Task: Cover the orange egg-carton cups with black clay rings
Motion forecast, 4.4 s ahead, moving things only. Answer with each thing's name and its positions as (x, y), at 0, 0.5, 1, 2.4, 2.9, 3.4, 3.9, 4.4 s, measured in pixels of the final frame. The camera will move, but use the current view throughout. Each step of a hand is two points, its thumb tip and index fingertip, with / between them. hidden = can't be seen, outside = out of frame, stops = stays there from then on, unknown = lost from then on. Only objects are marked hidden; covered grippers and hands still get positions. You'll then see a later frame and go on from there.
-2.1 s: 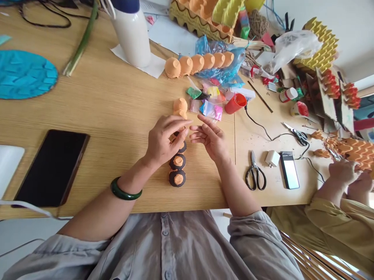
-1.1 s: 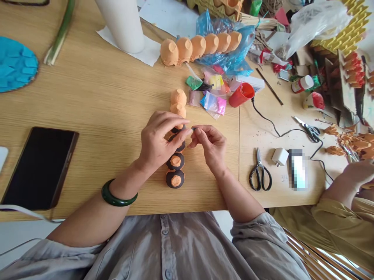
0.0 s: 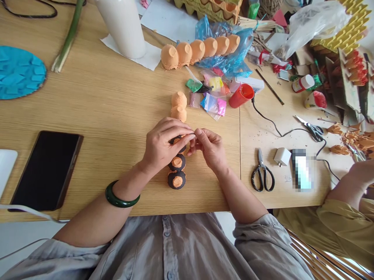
small piece of black clay: (194, 132) (194, 132) (194, 131) (193, 132) (193, 132) (194, 132) (193, 132) (167, 122)
left hand: (192, 132)/(194, 135) (191, 131)/(193, 132) (191, 131)/(193, 132) (190, 131)/(193, 132) (190, 130)/(193, 133) (192, 133)/(194, 132) (190, 131)/(192, 134) (163, 116)/(164, 111)
right hand: (195, 127)/(193, 142) (195, 128)/(192, 140) (195, 128)/(191, 139) (195, 129)/(193, 141) (195, 129)/(193, 141) (195, 128)/(193, 140) (194, 129)/(193, 139) (196, 124)/(193, 132)

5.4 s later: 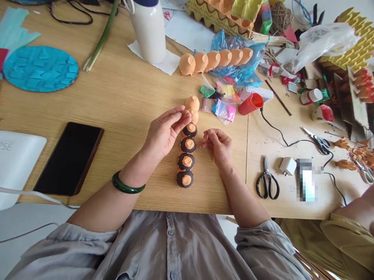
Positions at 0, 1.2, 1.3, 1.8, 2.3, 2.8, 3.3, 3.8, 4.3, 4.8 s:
orange egg-carton strip with black clay rings: (189, 142) (198, 141) (199, 142) (201, 140) (199, 141) (202, 139) (203, 133) stops
left hand: (180, 114)/(181, 109) (198, 132)/(191, 136) (200, 131)/(191, 136) (199, 129)/(192, 134) (195, 129)/(194, 134) (198, 127)/(194, 134) (198, 127)/(197, 130) stops
right hand: (207, 128)/(204, 135) (211, 129)/(206, 134) (211, 129)/(206, 134) (210, 134)/(205, 134) (201, 139)/(195, 139) (207, 138)/(202, 138) (210, 137)/(204, 137) (207, 136)/(204, 136) stops

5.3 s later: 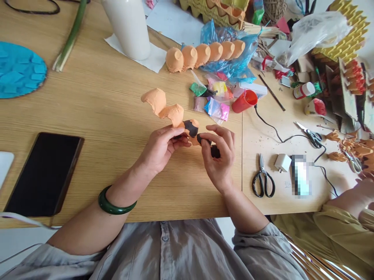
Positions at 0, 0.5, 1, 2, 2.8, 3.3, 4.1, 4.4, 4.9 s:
orange egg-carton strip with black clay rings: (193, 131) (196, 148) (202, 146) (201, 145) (201, 146) (201, 146) (199, 146) (202, 146) (202, 146)
left hand: (185, 128)/(185, 130) (185, 131)/(182, 135) (198, 147)/(198, 141) (197, 145)/(195, 148) (197, 145)/(192, 148) (198, 143)/(188, 152) (198, 145)/(192, 149) (201, 148)/(195, 149) (200, 143)/(186, 154)
right hand: (206, 138)/(200, 137) (202, 129)/(193, 126) (207, 128)/(198, 127) (208, 128)/(198, 130) (207, 130)/(198, 131) (207, 129)/(198, 131) (206, 131)/(197, 132) (208, 128)/(199, 132) (209, 128)/(199, 131)

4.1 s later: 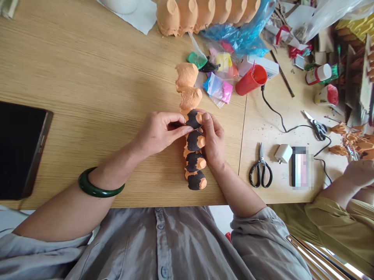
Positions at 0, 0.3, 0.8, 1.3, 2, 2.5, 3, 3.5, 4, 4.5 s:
orange egg-carton strip with black clay rings: (193, 128) (197, 127) (197, 127) (195, 126) (193, 128) (194, 126) (199, 118) (192, 121) (188, 127) (188, 127)
small piece of black clay: hidden hidden hidden hidden hidden hidden hidden hidden (166, 111) (189, 119)
left hand: (194, 128)/(187, 133) (197, 131)/(191, 133) (196, 124)/(179, 137) (198, 129)/(191, 131) (196, 117)/(183, 127) (198, 127)/(187, 130) (195, 117)/(186, 128) (186, 125)/(185, 123) (168, 86)/(180, 99) (176, 80)/(200, 99)
right hand: (203, 110)/(194, 113) (206, 107)/(195, 114) (207, 107)/(195, 111) (205, 109)/(195, 111) (203, 108)/(193, 115) (204, 109)/(194, 111) (203, 113)/(199, 102) (203, 112)/(194, 104) (202, 117)/(198, 106) (192, 124)/(185, 119)

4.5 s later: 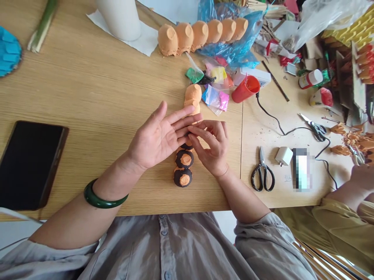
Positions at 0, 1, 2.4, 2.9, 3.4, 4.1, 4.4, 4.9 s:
orange egg-carton strip with black clay rings: (188, 137) (188, 137) (188, 137) (188, 137) (189, 132) (189, 134) (187, 125) (188, 128)
small piece of black clay: (189, 128) (194, 131) (199, 123) (202, 122) (202, 123) (201, 124) (200, 124) (191, 134)
left hand: (176, 96)/(198, 110) (199, 131)/(191, 139) (181, 119)/(180, 112) (173, 123)/(179, 125) (179, 128)/(184, 123) (190, 133)/(186, 136) (187, 126)/(183, 131) (189, 127)/(187, 137)
right hand: (192, 132)/(186, 128) (194, 132)/(190, 132) (199, 123)/(197, 123) (205, 118)/(200, 126) (203, 120)/(198, 123) (206, 119)/(200, 123) (203, 127)/(199, 125) (195, 135)/(189, 134)

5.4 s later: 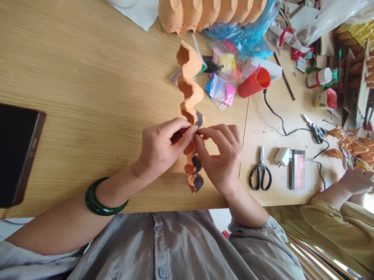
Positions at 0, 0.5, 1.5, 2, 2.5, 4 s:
orange egg-carton strip with black clay rings: (193, 124) (196, 126) (195, 123) (193, 118) (192, 119) (206, 127)
left hand: (196, 126)/(190, 138) (195, 124)/(192, 135) (194, 114)/(188, 128) (190, 113)/(186, 127) (192, 114)/(186, 129) (197, 131)/(182, 142)
right hand: (198, 132)/(194, 136) (196, 133)/(193, 137) (211, 133)/(196, 132) (205, 137)/(190, 128) (205, 140)/(187, 131) (203, 125)/(210, 99)

